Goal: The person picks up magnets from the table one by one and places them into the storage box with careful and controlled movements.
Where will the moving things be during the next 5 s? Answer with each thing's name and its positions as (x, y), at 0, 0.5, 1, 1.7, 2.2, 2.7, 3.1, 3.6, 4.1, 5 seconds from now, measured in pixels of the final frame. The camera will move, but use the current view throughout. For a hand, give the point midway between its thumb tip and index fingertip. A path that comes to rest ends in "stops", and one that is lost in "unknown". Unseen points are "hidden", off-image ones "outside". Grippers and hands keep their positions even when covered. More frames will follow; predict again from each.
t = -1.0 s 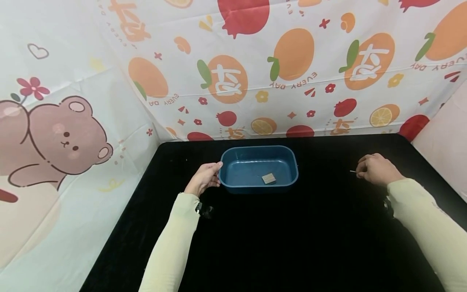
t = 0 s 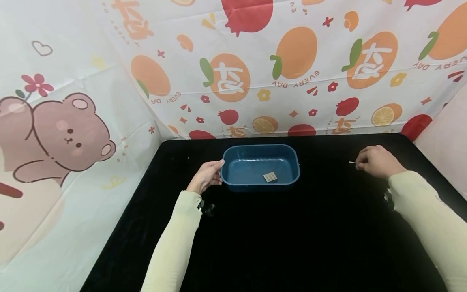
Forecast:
small square metal magnet: (352, 162) (344, 157) (336, 153) (324, 148) (312, 146) (307, 147) (299, 144) (285, 146) (276, 151) (272, 157)
right hand: (346, 167) (337, 162) (330, 157) (317, 151) (306, 148) (301, 148) (292, 145) (277, 148) (268, 151) (263, 157)

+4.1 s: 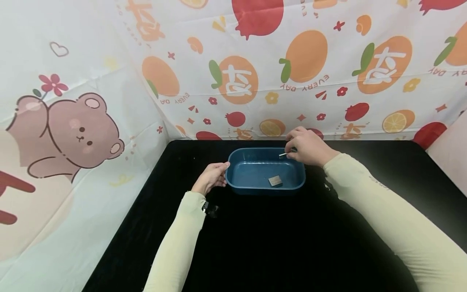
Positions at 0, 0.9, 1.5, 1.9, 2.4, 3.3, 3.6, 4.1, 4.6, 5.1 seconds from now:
small square metal magnet: (282, 154) (278, 161) (275, 164) (275, 163) (275, 165) (276, 170) (275, 179) stops
right hand: (275, 155) (270, 160) (267, 163) (266, 163) (266, 164) (264, 167) (263, 165) (281, 148) (306, 151) (316, 180)

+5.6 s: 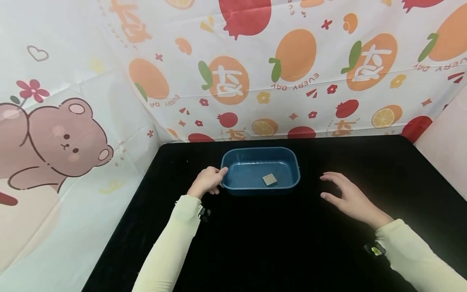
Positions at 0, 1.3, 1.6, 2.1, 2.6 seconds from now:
small square metal magnet: (269, 179) (268, 172) (270, 170) (274, 165) (276, 159)
blue plastic storage box: (260, 170) (259, 164) (260, 163) (265, 157) (267, 152)
left hand: (213, 177) (211, 171) (213, 169) (218, 163) (222, 156)
right hand: (310, 187) (311, 184) (309, 179) (306, 170) (309, 169)

